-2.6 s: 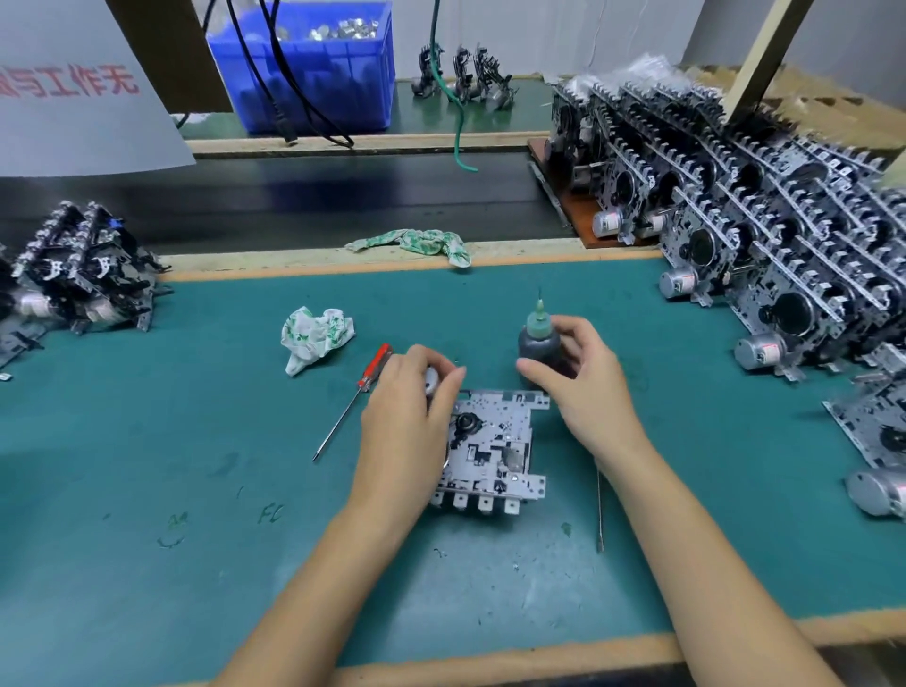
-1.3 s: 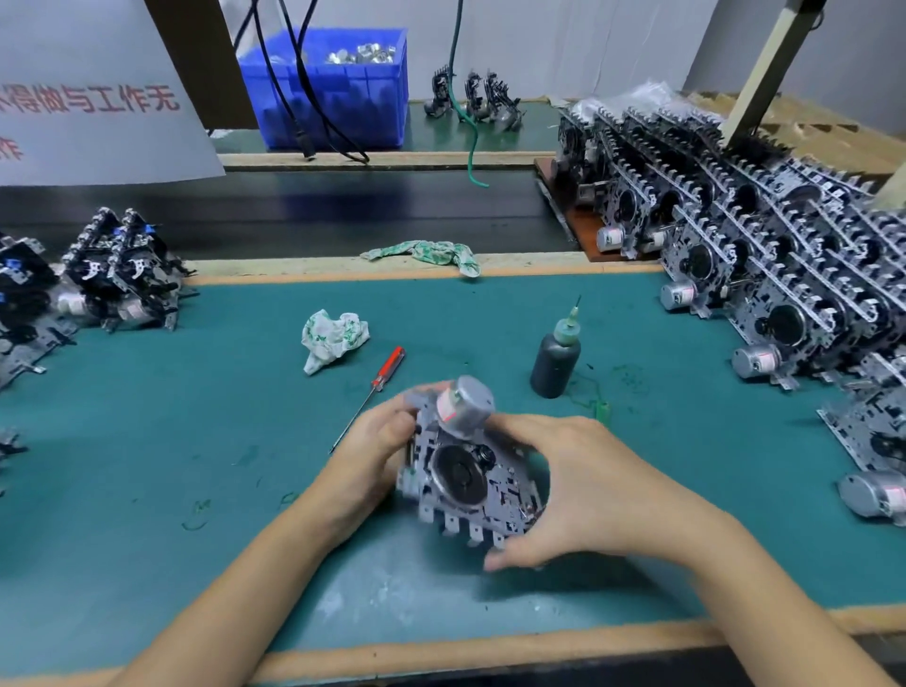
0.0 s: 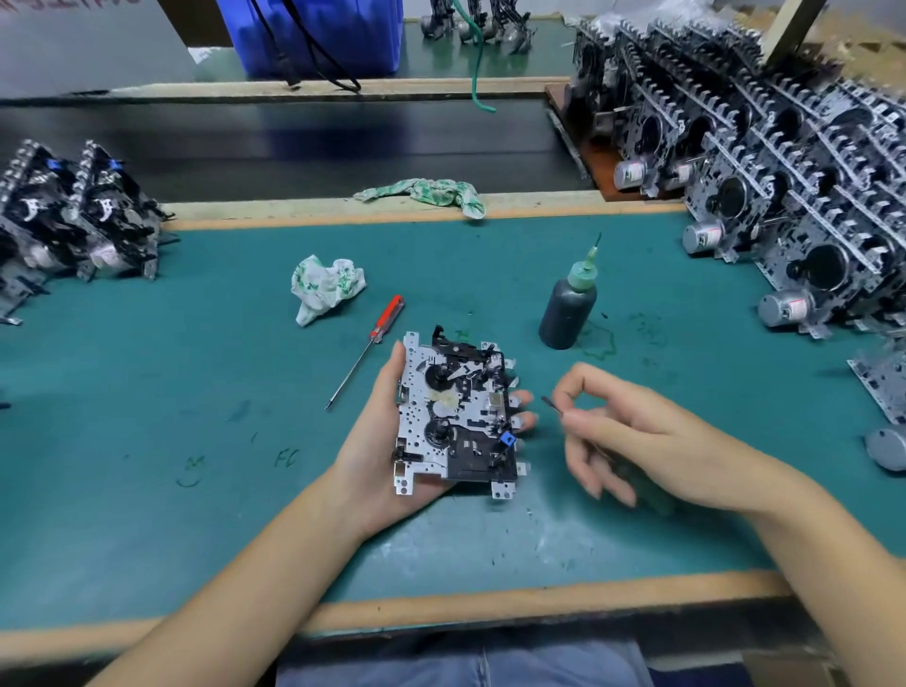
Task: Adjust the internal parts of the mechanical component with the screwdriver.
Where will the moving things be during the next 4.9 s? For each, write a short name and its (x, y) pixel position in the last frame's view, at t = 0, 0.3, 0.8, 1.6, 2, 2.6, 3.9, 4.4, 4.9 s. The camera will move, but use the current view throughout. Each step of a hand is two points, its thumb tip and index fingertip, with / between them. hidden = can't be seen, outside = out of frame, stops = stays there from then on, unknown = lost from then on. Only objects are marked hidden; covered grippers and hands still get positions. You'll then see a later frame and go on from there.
green-handled screwdriver: (617, 463) (593, 460) (590, 465) (594, 472) (586, 460) (592, 461) (591, 482) stops
right hand: (554, 415)/(566, 433) (506, 410)/(542, 477) (500, 420)/(541, 476) (505, 417)/(576, 459) (508, 397)/(550, 456) (510, 416)/(539, 466) (505, 419)/(565, 468) (501, 415)/(568, 473) (502, 416)/(568, 477)

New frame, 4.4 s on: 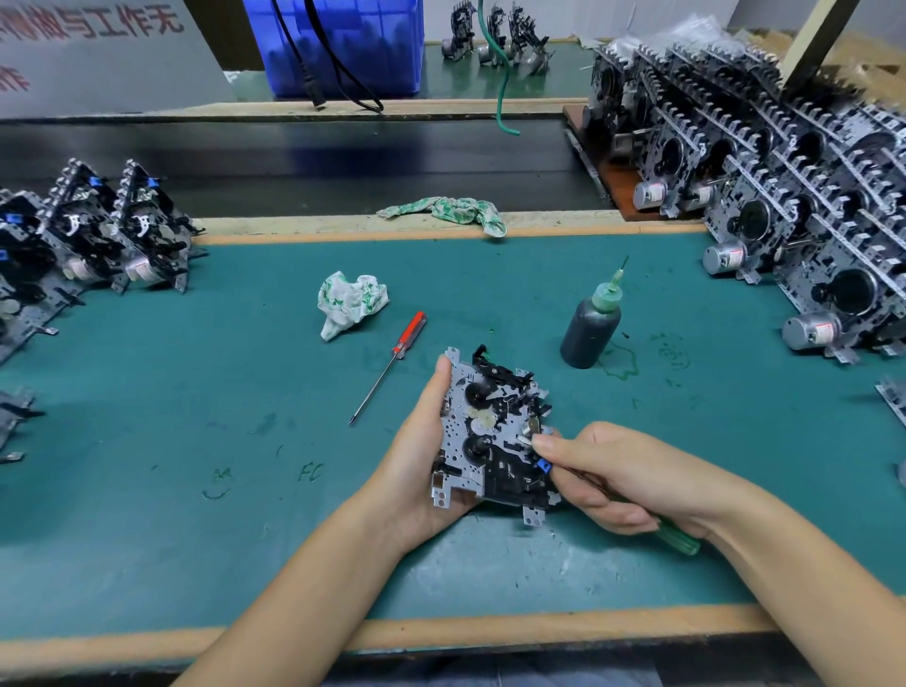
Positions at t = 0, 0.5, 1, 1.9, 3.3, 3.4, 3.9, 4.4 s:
green-handled screwdriver: (623, 501) (624, 508) (614, 505) hidden (644, 522) (643, 522) (637, 503) (630, 514)
left hand: (450, 358)/(528, 400) (446, 361)/(531, 403) (452, 360)/(529, 404) (448, 362)/(539, 402) (460, 363)/(542, 413) (460, 362)/(543, 415) (450, 365)/(538, 409) (451, 364)/(539, 409)
right hand: (528, 436)/(596, 496) (528, 436)/(596, 501) (528, 436)/(605, 515) (566, 381)/(562, 441) (537, 444)/(608, 497) (540, 444)/(608, 499) (558, 435)/(584, 499) (534, 444)/(582, 519)

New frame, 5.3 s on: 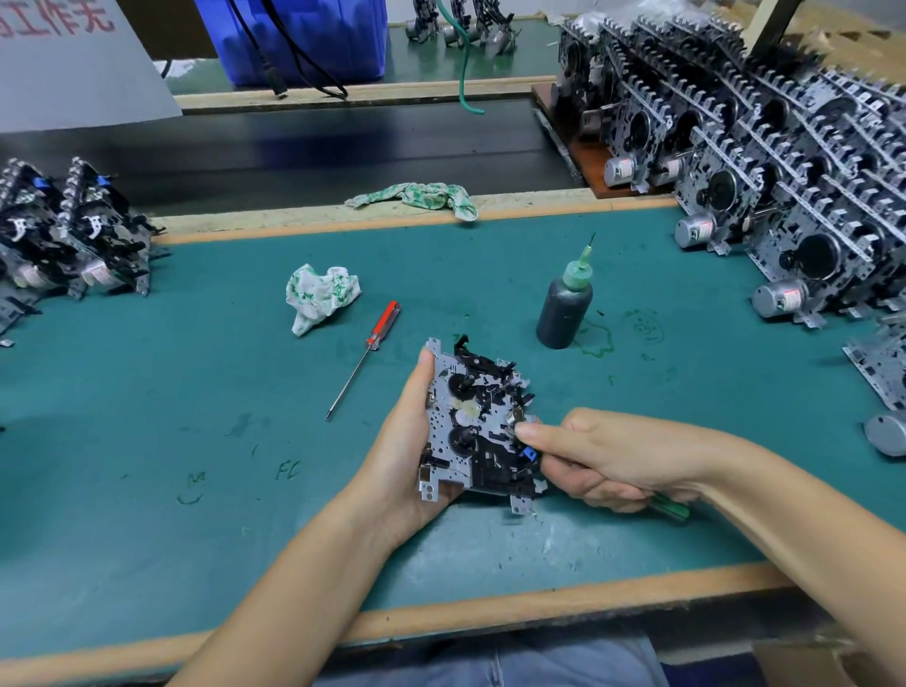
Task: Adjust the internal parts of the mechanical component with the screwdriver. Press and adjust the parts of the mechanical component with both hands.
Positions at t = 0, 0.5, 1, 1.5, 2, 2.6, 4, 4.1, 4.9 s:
green-handled screwdriver: (612, 479) (640, 494) (644, 454) (672, 407) stops
metal cassette mechanism with motor: (478, 425) (472, 419) (476, 396) (475, 441) (489, 421) (493, 425) (498, 431) stops
left hand: (433, 352)/(513, 387) (423, 346)/(509, 383) (400, 316)/(523, 367) (482, 329)/(501, 405) (490, 508)/(398, 493) (500, 504)/(405, 501) (468, 494)/(395, 502) (481, 508)/(396, 508) (496, 499)/(408, 509)
right hand: (509, 421)/(592, 470) (528, 396)/(594, 470) (582, 375)/(582, 408) (542, 469)/(557, 419) (534, 466)/(578, 442) (527, 470)/(580, 459) (529, 506)/(585, 475) (539, 483)/(587, 471) (533, 494)/(591, 475)

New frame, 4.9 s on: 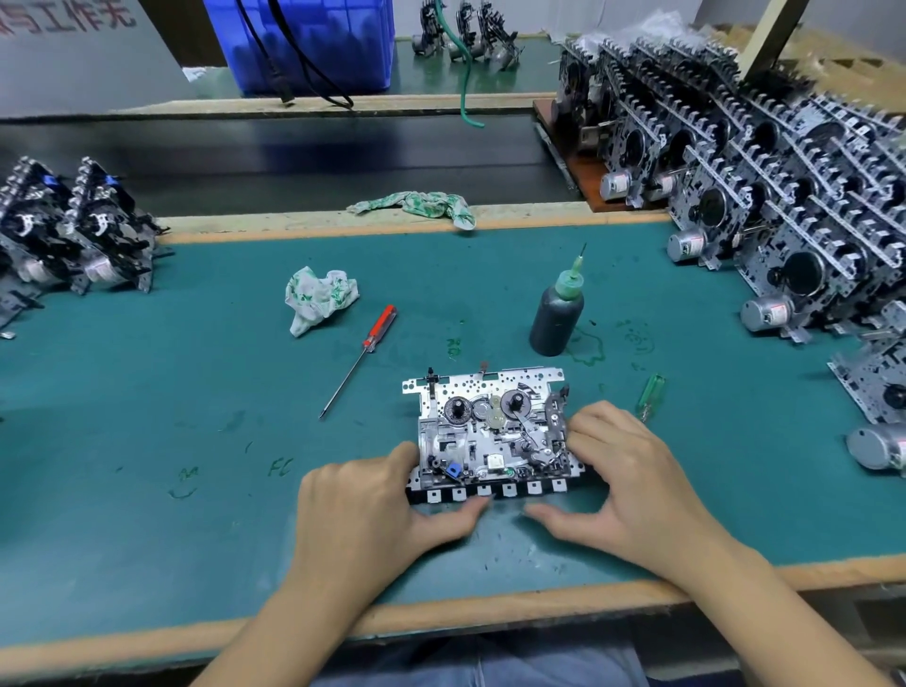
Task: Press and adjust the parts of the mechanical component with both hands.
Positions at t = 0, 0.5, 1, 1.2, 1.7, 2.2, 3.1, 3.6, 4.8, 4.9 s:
metal cassette mechanism with motor: (491, 433) (488, 434) (495, 438) (493, 439) (485, 423) (497, 416) (505, 414) stops
left hand: (483, 500)/(397, 509) (482, 510)/(428, 503) (497, 515)/(430, 515) (492, 517)/(403, 509) (410, 377)/(386, 473) (528, 385)/(527, 357) (544, 384)/(552, 378) (548, 381)/(559, 370) (546, 382)/(548, 382) (548, 382)/(549, 382)
right hand: (520, 497)/(578, 480) (523, 503)/(580, 485) (520, 487)/(579, 476) (524, 476)/(576, 479) (542, 378)/(582, 477) (509, 432)/(514, 379) (506, 434)/(512, 394) (548, 430)/(565, 417) (508, 437)/(519, 388) (510, 435)/(520, 386)

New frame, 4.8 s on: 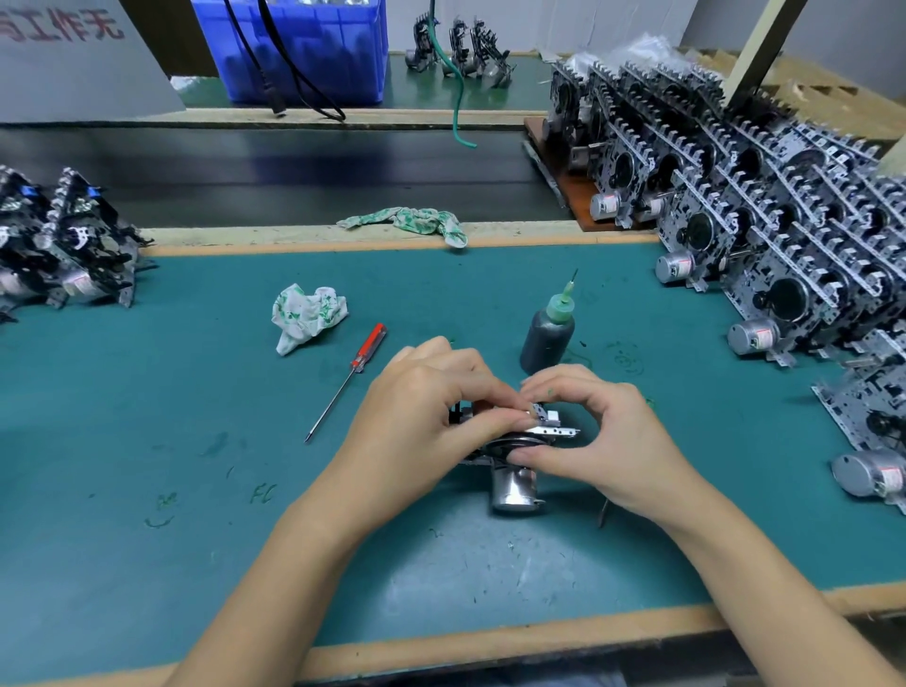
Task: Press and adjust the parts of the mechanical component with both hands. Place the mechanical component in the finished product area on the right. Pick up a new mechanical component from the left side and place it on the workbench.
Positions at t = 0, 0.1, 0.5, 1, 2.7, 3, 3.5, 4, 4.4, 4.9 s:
metal cassette mechanism with motor: (495, 442) (494, 442) (496, 441) (497, 442) (750, 316) hidden hidden hidden (736, 305) (736, 305)
metal cassette mechanism with motor: hidden hidden hidden hidden hidden hidden hidden outside (357, 376) (492, 433)
left hand: (537, 412)/(539, 410) (539, 413)/(540, 411) (539, 411)/(544, 412) (534, 412)/(539, 412) (721, 276)/(769, 246) (617, 278)/(625, 256) outside outside (320, 419)/(302, 380) (504, 509)/(495, 406)
right hand: (498, 466)/(510, 416) (500, 464)/(510, 414) (519, 472)/(524, 400) (540, 467)/(539, 432) (775, 251)/(811, 262) (623, 245)/(664, 270) outside outside (384, 393)/(379, 356) (535, 481)/(534, 459)

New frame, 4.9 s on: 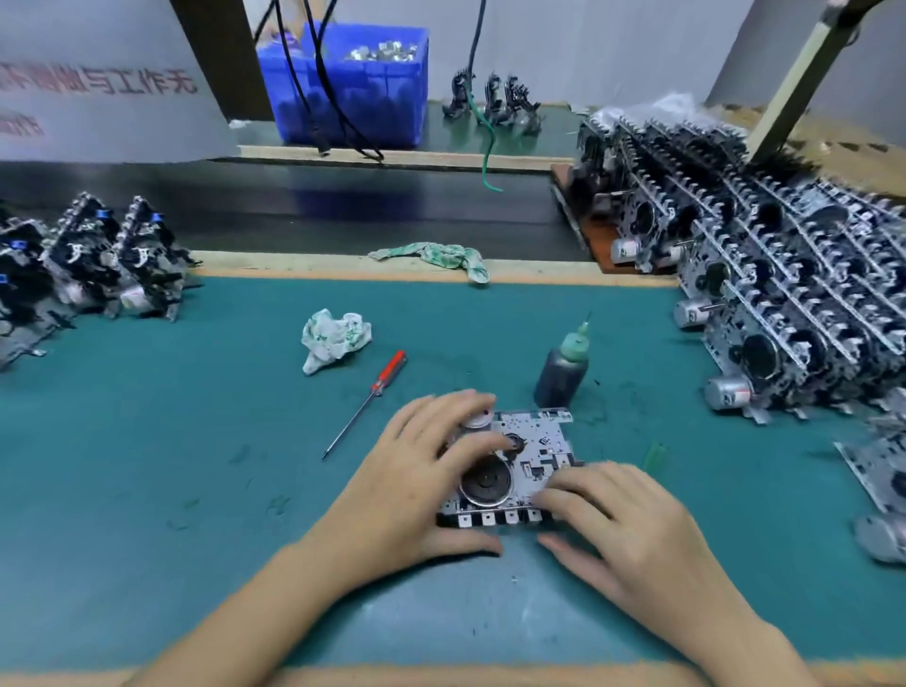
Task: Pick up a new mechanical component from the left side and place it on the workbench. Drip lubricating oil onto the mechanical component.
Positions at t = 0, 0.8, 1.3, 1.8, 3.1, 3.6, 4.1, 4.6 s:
oil bottle with green nozzle: (562, 373) (562, 373) (562, 373) (565, 373) (568, 394) (567, 394) (613, 385) (575, 372)
metal cassette mechanism with motor: (503, 465) (500, 471) (500, 469) (501, 472) (449, 407) (448, 404) (443, 394) (492, 460)
left hand: (510, 543)/(507, 438) (489, 549)/(486, 392) (487, 535)/(474, 384) (492, 564)/(475, 389) (466, 403)/(479, 408) (485, 431)/(499, 402) (430, 383)/(492, 340) (471, 396)/(472, 374)
right hand: (542, 517)/(543, 495) (532, 518)/(539, 473) (601, 435)/(602, 413) (536, 383)/(569, 363) (563, 362)/(536, 379) (556, 364)/(527, 383) (627, 340)/(588, 356) (555, 373)/(586, 344)

